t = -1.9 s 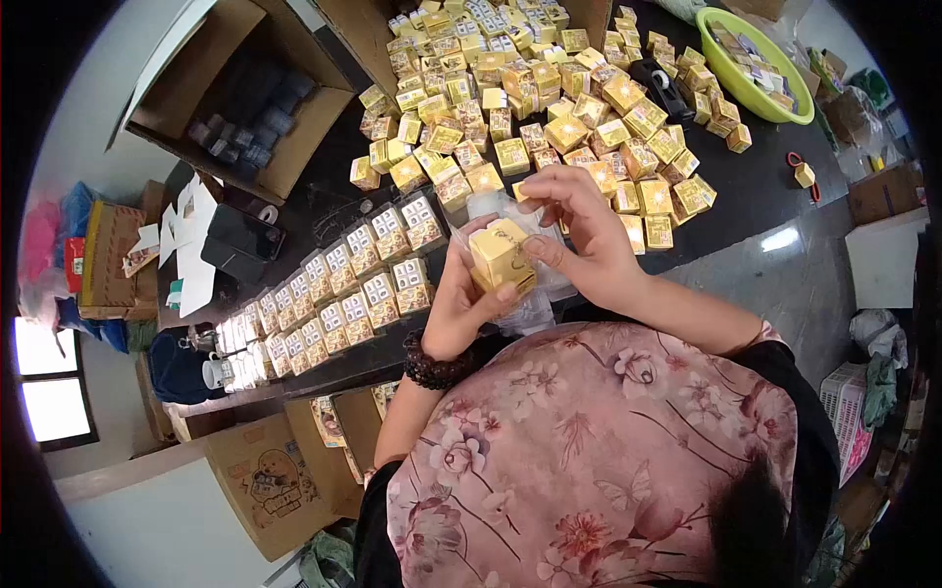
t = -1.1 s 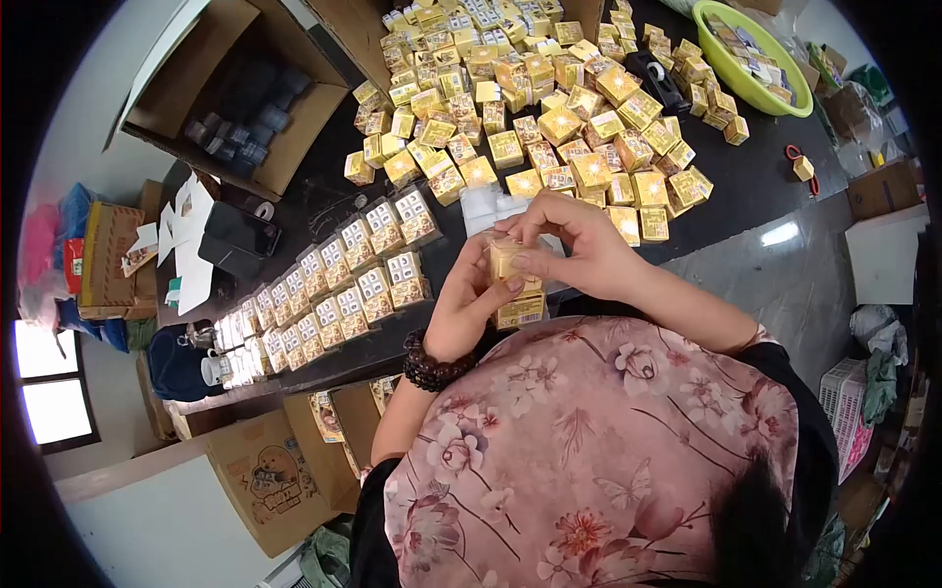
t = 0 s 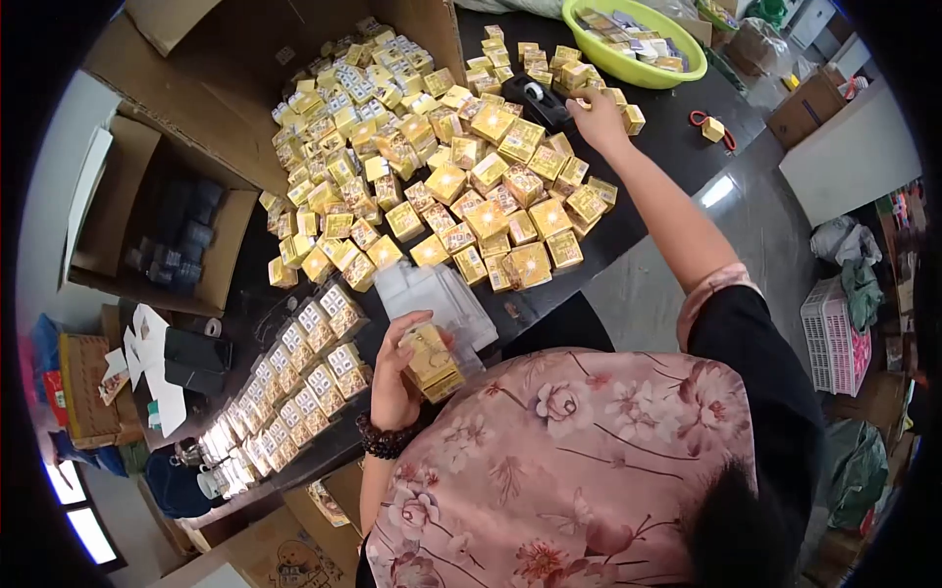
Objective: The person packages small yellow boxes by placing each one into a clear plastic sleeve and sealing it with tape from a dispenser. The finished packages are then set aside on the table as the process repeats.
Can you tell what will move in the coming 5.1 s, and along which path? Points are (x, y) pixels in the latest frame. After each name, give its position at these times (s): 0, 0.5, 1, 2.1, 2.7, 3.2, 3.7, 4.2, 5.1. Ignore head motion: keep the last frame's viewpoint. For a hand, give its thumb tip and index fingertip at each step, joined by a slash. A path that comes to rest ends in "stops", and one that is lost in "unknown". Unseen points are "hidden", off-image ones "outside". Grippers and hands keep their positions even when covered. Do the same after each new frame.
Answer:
clear plastic sleeve pack with yellow boxes: (434, 362) (432, 355) (384, 309) (409, 338) (359, 330) (358, 354) (351, 365) (349, 351) hidden
left hand: (406, 344)/(426, 315) (406, 337)/(425, 310) (389, 321)/(359, 277) (359, 318)/(392, 283) (295, 335)/(336, 291) (294, 383)/(322, 334) (341, 373)/(321, 353) (399, 341)/(364, 321) (391, 319)/(324, 287)
right hand: (568, 99)/(577, 91) (573, 116)/(571, 116) (481, 239)/(479, 243) (559, 108)/(560, 114) (550, 138)/(543, 139) (388, 365)/(409, 373) (404, 370)/(426, 354) (419, 186)/(419, 180) (369, 307)/(357, 308)

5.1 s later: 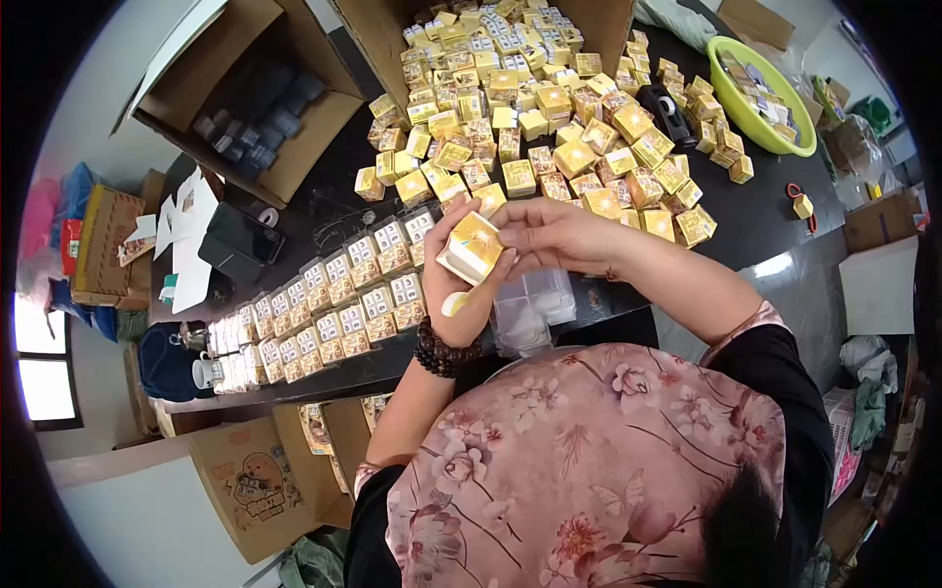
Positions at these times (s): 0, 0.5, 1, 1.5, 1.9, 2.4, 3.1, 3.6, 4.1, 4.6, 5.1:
small yellow box: (473, 248) (464, 283) (478, 283) (491, 308) (488, 314) (503, 323) (502, 303) (500, 295) (559, 261) (616, 208) (632, 216)
small purple card packet: hidden hidden (478, 176) (492, 292) hidden hidden hidden hidden hidden hidden hidden
clear plastic sleeve: hidden hidden hidden hidden hidden hidden hidden hidden (496, 255) (492, 236) (514, 271)
left hand: (514, 259)/(455, 202) (483, 288)/(445, 242) (488, 300)/(466, 267) (504, 321)/(481, 270) (508, 322)/(503, 272) (487, 301)/(505, 276) (477, 289)/(497, 256) (474, 281)/(496, 255) (504, 275)/(478, 245) (495, 258)/(475, 258) (518, 269)/(492, 239)
right hand: (504, 237)/(481, 236) (567, 128)/(558, 122) (491, 175)/(480, 166) (517, 279)/(511, 275) (526, 309)/(502, 309) (516, 319)/(511, 301) (514, 309)/(516, 297) (512, 315)/(500, 285) (545, 291)/(546, 239) (606, 227)/(618, 183) (549, 268)/(543, 269)

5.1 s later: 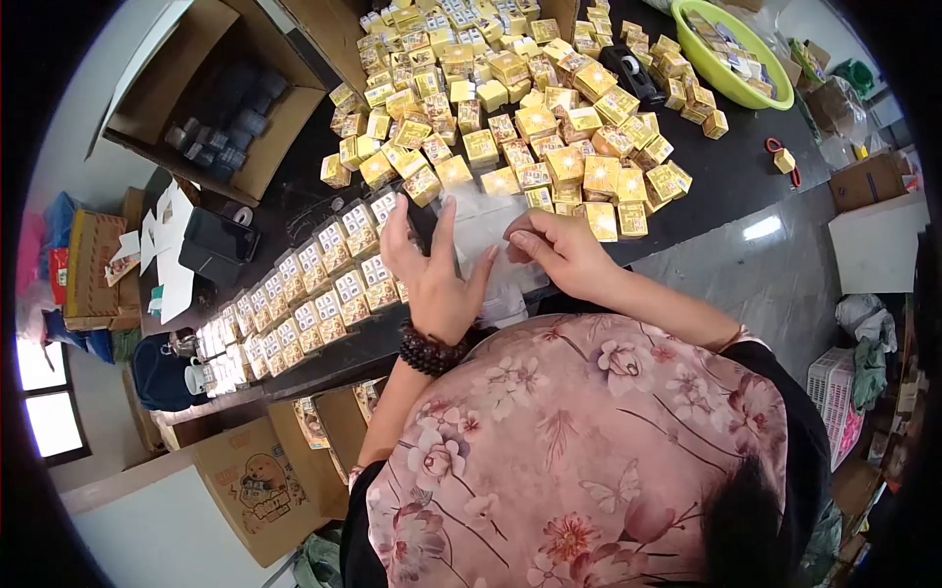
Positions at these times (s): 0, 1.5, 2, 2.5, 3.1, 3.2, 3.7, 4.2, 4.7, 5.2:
small yellow box: (601, 175) (536, 210) (512, 206) (498, 211) (478, 251) (479, 255) (480, 257) (440, 280) (425, 304) (448, 266)
clear plastic sleeve: (478, 243) (476, 240) (472, 236) (485, 249) (484, 270) (484, 274) (483, 274) (471, 287) (431, 272) (444, 245)
pale yellow keychain toy: hidden hidden hidden hidden hidden hidden hidden hidden (488, 64) (468, 194)
left hand: (482, 240)/(449, 211) (472, 274)/(463, 232) (470, 278)/(462, 232) (456, 309)/(467, 312) (468, 264)/(450, 229) (467, 266)/(440, 231) (468, 268)/(461, 233) (429, 291)/(421, 266) (437, 335)/(436, 261) (473, 279)/(447, 229)
right hand: (516, 237)/(511, 238) (535, 216)/(532, 171) (520, 232)/(517, 181) (517, 218)/(519, 183) (496, 237)/(495, 224) (488, 235)/(493, 219) (489, 233)/(481, 234) (508, 87)/(489, 79) (489, 71)/(471, 36) (490, 207)/(468, 152)

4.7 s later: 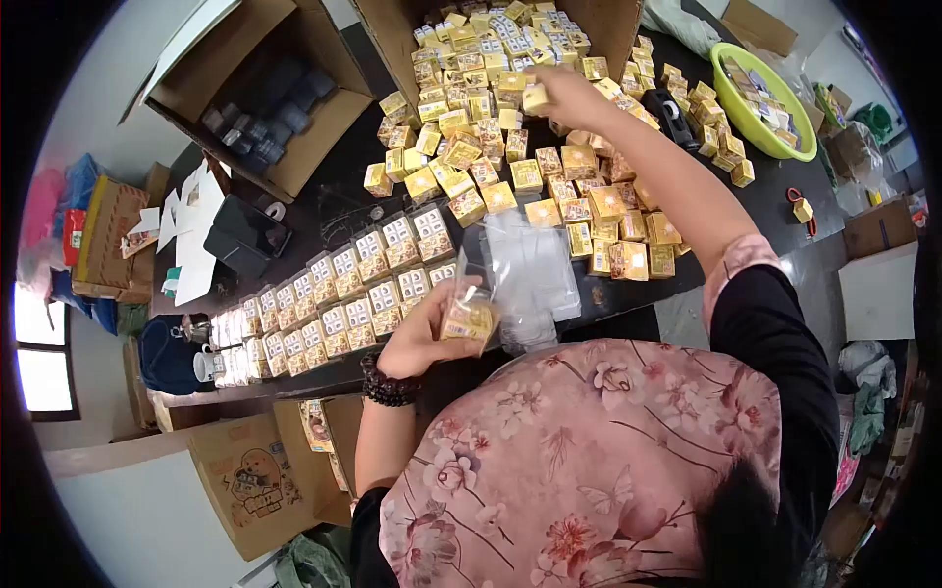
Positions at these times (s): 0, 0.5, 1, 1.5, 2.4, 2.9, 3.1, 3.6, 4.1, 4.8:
small yellow box: (468, 320) (493, 288) (509, 295) (516, 293) (532, 328) (534, 322) (536, 325) (537, 323) (539, 314) (516, 276)
clear plastic sleeve: (475, 291) (491, 269) (513, 279) (521, 276) (527, 302) (532, 300) (535, 303) (536, 302) (538, 292) (525, 251)
pale yellow keychain toy: (537, 100) (525, 227) (520, 269) (526, 268) (526, 290) (532, 290) (536, 294) (533, 283) (535, 275) (523, 239)
left hand: (476, 349)/(479, 282) (515, 302)/(493, 254) (524, 308)/(503, 254) (528, 308)/(505, 253) (531, 309)/(511, 262) (535, 307)/(512, 252) (535, 303)/(527, 260) (528, 296)/(521, 260) (530, 290)/(521, 253) (532, 275)/(530, 255)
right hand: (537, 107)/(524, 72) (541, 241)/(530, 190) (551, 269)/(542, 252) (553, 270)/(548, 255) (544, 269)/(534, 267) (540, 269)/(533, 261) (548, 277)/(536, 272) (687, 137)/(687, 137) (692, 149)/(692, 149) (563, 249)/(550, 239)

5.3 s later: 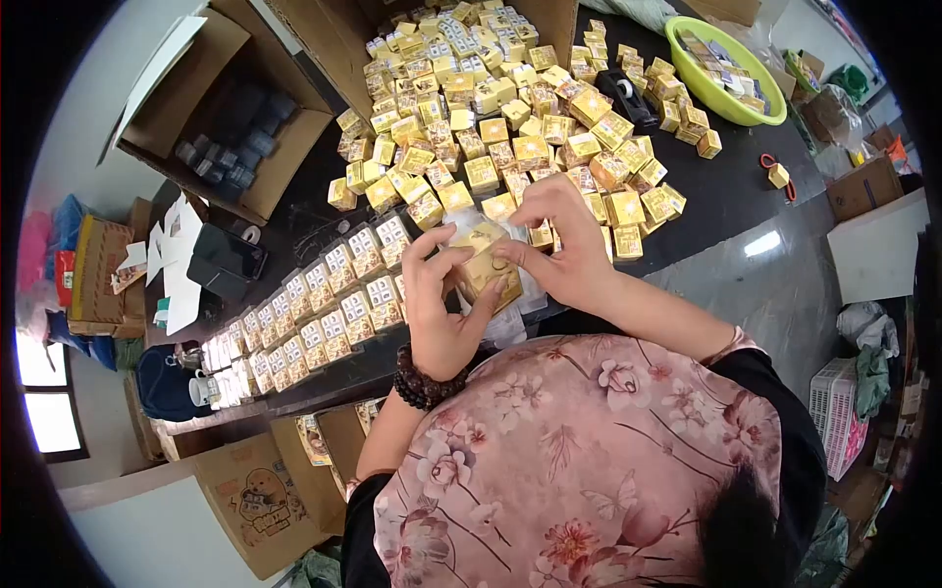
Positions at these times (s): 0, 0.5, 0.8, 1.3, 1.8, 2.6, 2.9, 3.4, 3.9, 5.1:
small yellow box: (493, 288) (479, 271) (483, 263) (473, 263) (459, 263) (327, 336) (206, 366) stops
clear plastic sleeve: (484, 265) (466, 254) (466, 246) (460, 252) (432, 260) (307, 338) (201, 362) stops
pale yellow keychain toy: (480, 253) (445, 240) (449, 233) (434, 240) (414, 255) (302, 328) (202, 357) stops
clear plastic sleeve: hidden hidden hidden hidden hidden hidden hidden (490, 266) (490, 266) (477, 287)
left hand: (497, 284)/(467, 250) (454, 248)/(424, 234) (453, 240)/(423, 226) (435, 244)/(412, 231) (433, 259)/(386, 229) (290, 340)/(293, 313) (211, 358)/(189, 365) (212, 359)/(190, 356) (255, 306)/(247, 305) (477, 295)/(452, 259)
right hand: (501, 243)/(503, 215) (643, 95)/(650, 97) (648, 110)/(647, 113) (654, 138)/(651, 138) (481, 269)/(489, 274) (451, 318)/(459, 309) (508, 266)/(510, 266) (519, 264)/(522, 265) (523, 268)/(525, 268) (511, 293)/(508, 299)

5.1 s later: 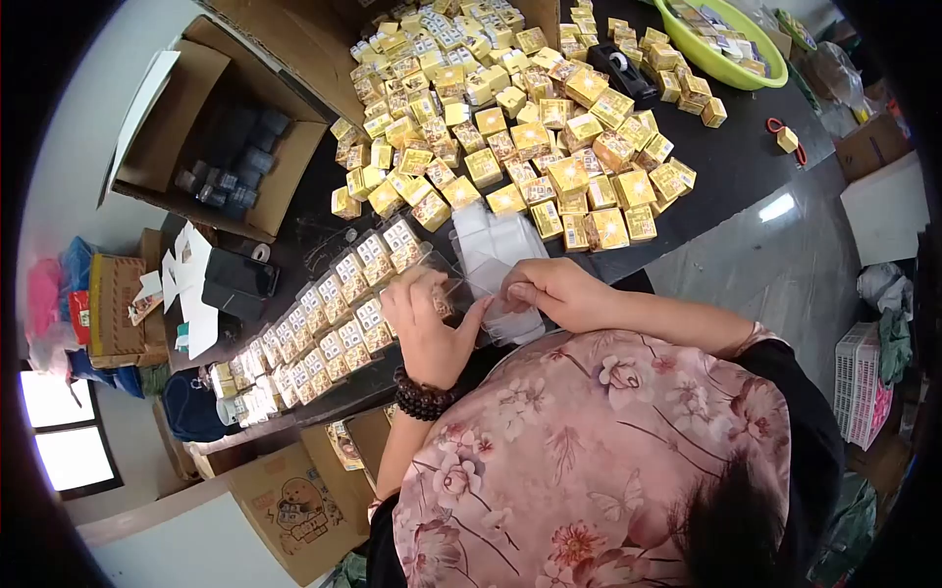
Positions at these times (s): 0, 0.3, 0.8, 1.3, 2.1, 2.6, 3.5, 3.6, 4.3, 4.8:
clear plastic sleeve: (478, 287) (493, 312) (504, 336) (429, 271) (442, 269) (431, 253) (476, 296) (479, 299) (476, 304) (465, 345)
small yellow box: (531, 138) (531, 138) (513, 173) (488, 220) (483, 236) (428, 245) (463, 293) (467, 295) (460, 298) (418, 354)
left hand: (477, 296)/(446, 263) (485, 324)/(476, 318) (493, 360)/(496, 350) (435, 300)/(413, 260) (451, 303)/(439, 270) (439, 300)/(428, 270) (466, 304)/(422, 267) (474, 307)/(430, 269) (459, 303)/(439, 269) (427, 368)/(428, 311)
right hand: (513, 291)/(511, 296) (507, 312)/(501, 319) (500, 190)/(480, 149) (496, 243)/(468, 190) (498, 251)/(473, 204) (474, 261)/(472, 210) (479, 278)/(460, 255) (477, 283)/(460, 266) (483, 278)/(460, 278) (475, 110)/(446, 111)

